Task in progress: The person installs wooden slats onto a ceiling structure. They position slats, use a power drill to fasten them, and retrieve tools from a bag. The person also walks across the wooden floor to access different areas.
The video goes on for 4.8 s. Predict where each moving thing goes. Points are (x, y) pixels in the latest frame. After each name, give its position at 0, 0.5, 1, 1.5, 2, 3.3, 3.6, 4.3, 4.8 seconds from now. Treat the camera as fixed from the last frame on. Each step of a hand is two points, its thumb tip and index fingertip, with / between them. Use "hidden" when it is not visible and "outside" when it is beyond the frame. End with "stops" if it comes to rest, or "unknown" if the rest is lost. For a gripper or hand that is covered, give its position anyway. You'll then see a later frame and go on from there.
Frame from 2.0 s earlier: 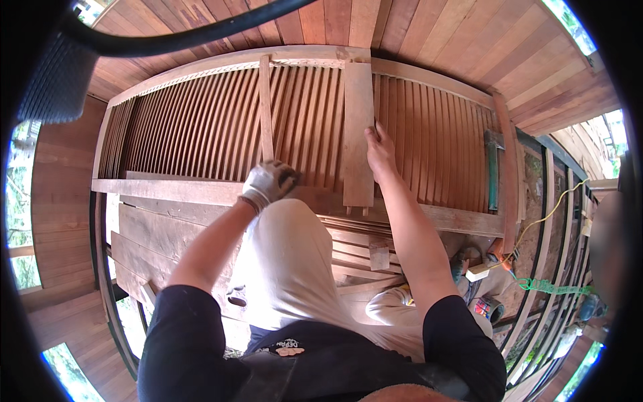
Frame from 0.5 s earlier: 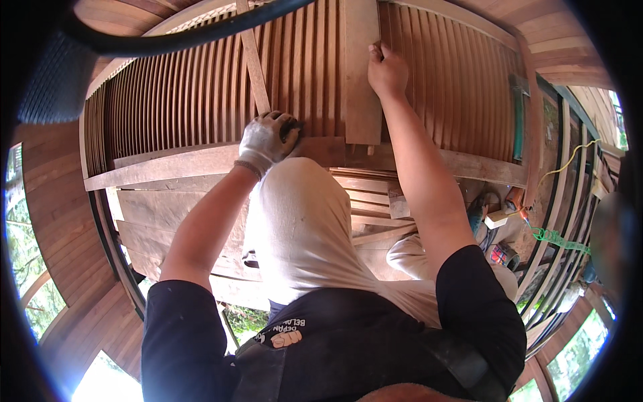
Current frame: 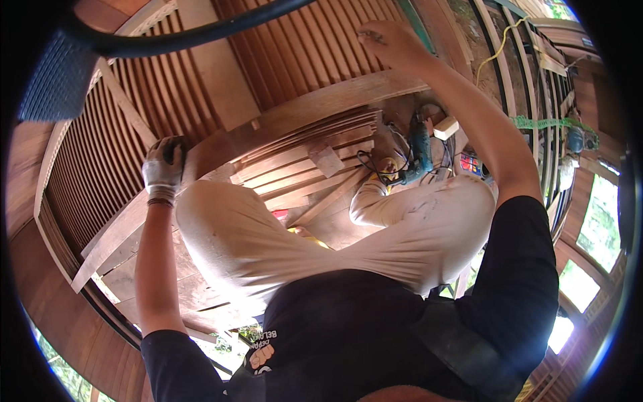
teal corded power drill: (420, 149) (420, 149) (420, 149) (418, 130) (427, 148) (340, 186) (348, 185) (346, 188) (356, 184)
left hand: (176, 146)/(174, 137) (162, 155)/(164, 143) (205, 154)/(193, 141) (195, 153)/(186, 140) (366, 133)/(365, 119) (294, 157)/(295, 163) (308, 156)/(309, 156) (286, 150)/(296, 148) (305, 146)/(302, 147)
right hand: (360, 40)/(360, 28) (397, 139)/(397, 137) (381, 121)/(385, 118) (406, 120)/(414, 114) (416, 157)/(437, 145) (371, 177)/(356, 169) (375, 187)/(359, 172) (376, 196)/(359, 175) (379, 181)/(364, 171)

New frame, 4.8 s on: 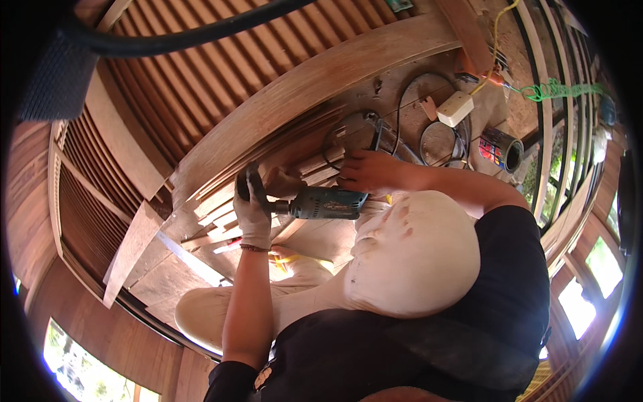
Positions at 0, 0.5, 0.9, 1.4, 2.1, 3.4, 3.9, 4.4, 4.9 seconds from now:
teal corded power drill: (327, 203) (328, 196) (338, 181) (324, 189) (330, 181) (363, 171) stops
wide short wooden board with dowels: (121, 136) (121, 136) (121, 136) (121, 136) (121, 136) (107, 147) (103, 143) (107, 122) (103, 118)
long wooden frame rail: (131, 249) (131, 249) (131, 249) (131, 249) (131, 249) (118, 277) (116, 275) stops
left hand: (250, 173)/(256, 167) (258, 179)/(258, 166) (268, 159)/(276, 151) (319, 140)/(330, 139) (305, 162)/(314, 157) (185, 214)/(154, 188) (184, 211)/(157, 192) (168, 188)/(164, 182) (171, 188)/(164, 180)
right hand: (361, 190)/(339, 182) (375, 83)/(386, 79) (363, 92)/(369, 91) (310, 167)/(313, 157) (351, 157)/(349, 147) (146, 148)/(143, 97) (148, 146)/(140, 99) (150, 140)/(165, 96) (149, 137)/(162, 103)

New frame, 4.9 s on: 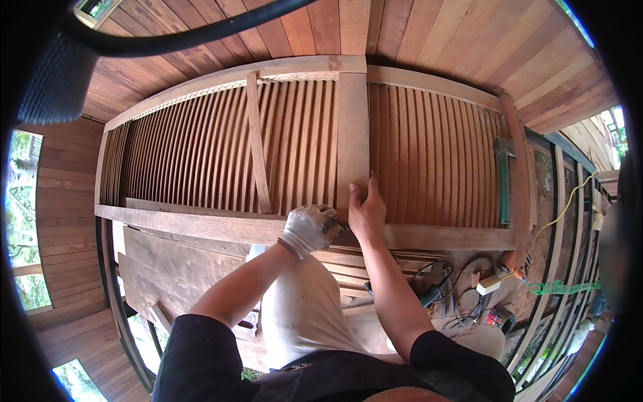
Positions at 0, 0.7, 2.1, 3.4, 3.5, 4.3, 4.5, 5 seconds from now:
wide short wooden board with dowels: (353, 141) (351, 134) (360, 138) (369, 144) (367, 143) (358, 156) (354, 165) (390, 162)
long wooden frame rail: (201, 225) (186, 224) (195, 225) (196, 230) (197, 229) (204, 226) stops
left hand: (338, 228)/(332, 217) (340, 223)/(332, 212) (330, 221)/(327, 207) (319, 220)/(309, 202) (315, 219)/(307, 201) (314, 192)/(305, 183) (322, 195)/(314, 185) (283, 222)/(286, 210)
right hand: (354, 185)/(372, 173) (355, 181)/(369, 171) (351, 182)/(365, 171) (337, 173)/(359, 152) (334, 172)/(359, 151) (353, 167)/(364, 153) (350, 167)/(363, 158) (362, 246)/(367, 238)

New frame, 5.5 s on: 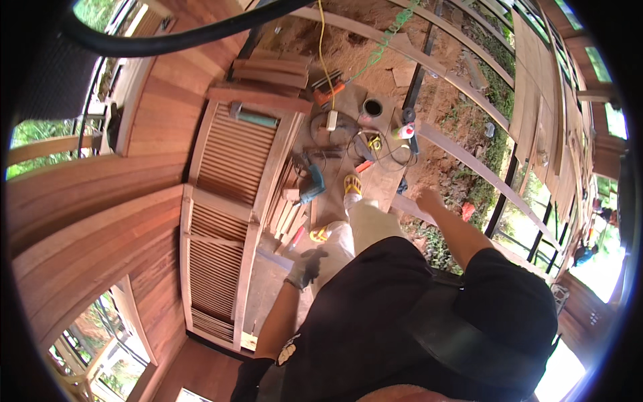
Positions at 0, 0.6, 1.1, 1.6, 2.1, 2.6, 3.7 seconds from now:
left hand: (317, 251)/(324, 254) (290, 175)/(283, 189) (268, 71)/(264, 81) (297, 20)/(301, 23) outside outside unknown
right hand: (412, 198)/(417, 196) (453, 203)/(454, 206) (447, 86)/(444, 87) (423, 48)/(421, 52) outside outside outside

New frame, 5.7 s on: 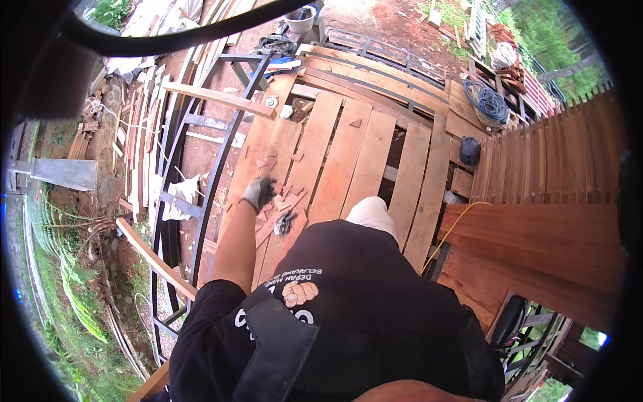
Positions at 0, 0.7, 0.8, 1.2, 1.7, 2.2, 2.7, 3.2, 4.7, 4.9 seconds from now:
gray-green fabric tool bag: (275, 47) (275, 47) (275, 47) (275, 47) (275, 47) (275, 47) (281, 42) (282, 43) (280, 35) (280, 31)
bunch of metal tools (socket wrench and turnbuckle): hidden hidden hidden hidden hidden (275, 45) (275, 45) (275, 45) (284, 30) (284, 26)
left hand: (265, 177)/(270, 178) (294, 134)/(297, 137) (293, 111)/(296, 114) (321, 11)/(324, 14) (316, 10)/(319, 10) (292, 44)/(293, 47) (279, 45)/(272, 53) (277, 46)/(274, 50) (280, 38)/(278, 42) (280, 34)/(278, 38)
right hand: (398, 263)/(400, 261) (424, 39)/(423, 41) (406, 33)/(406, 36) (361, 13)/(361, 16) (378, 10)/(380, 13) (302, 16)/(304, 17) (287, 30)/(284, 27) (281, 39)/(279, 42) (282, 28)/(281, 31) (283, 25)/(282, 27)

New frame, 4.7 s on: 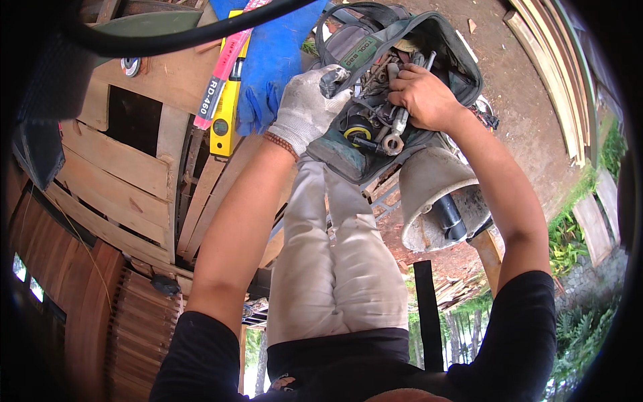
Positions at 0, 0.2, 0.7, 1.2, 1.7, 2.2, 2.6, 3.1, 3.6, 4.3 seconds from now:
gray-green fabric tool bag: (387, 90) (396, 99) (394, 95) (395, 100) (360, 98) (356, 88) (363, 87) (380, 93) (362, 90) (362, 95)
bunch of metal tools (socket wrench and turnbuckle): (399, 113) (409, 126) (426, 164) (407, 202) (404, 210) (420, 113) (337, 67) (342, 64) (347, 61) hidden
left hand: (345, 92)/(337, 74) (352, 103)/(346, 85) (344, 99)/(337, 79) (340, 110)/(336, 93) (294, 120)/(288, 106) (317, 120)/(308, 101) (312, 114)/(305, 96) (359, 131)/(354, 113) (310, 117)/(305, 98) (323, 131)/(318, 112)
right hand: (409, 110)/(398, 102) (416, 122)/(408, 116) (420, 168)/(417, 147) (402, 209)/(400, 195) (385, 210)/(388, 196) (388, 113)/(390, 109) (331, 92)/(346, 77) (375, 108)/(393, 107) (316, 117)/(328, 94) (329, 150)/(338, 137)

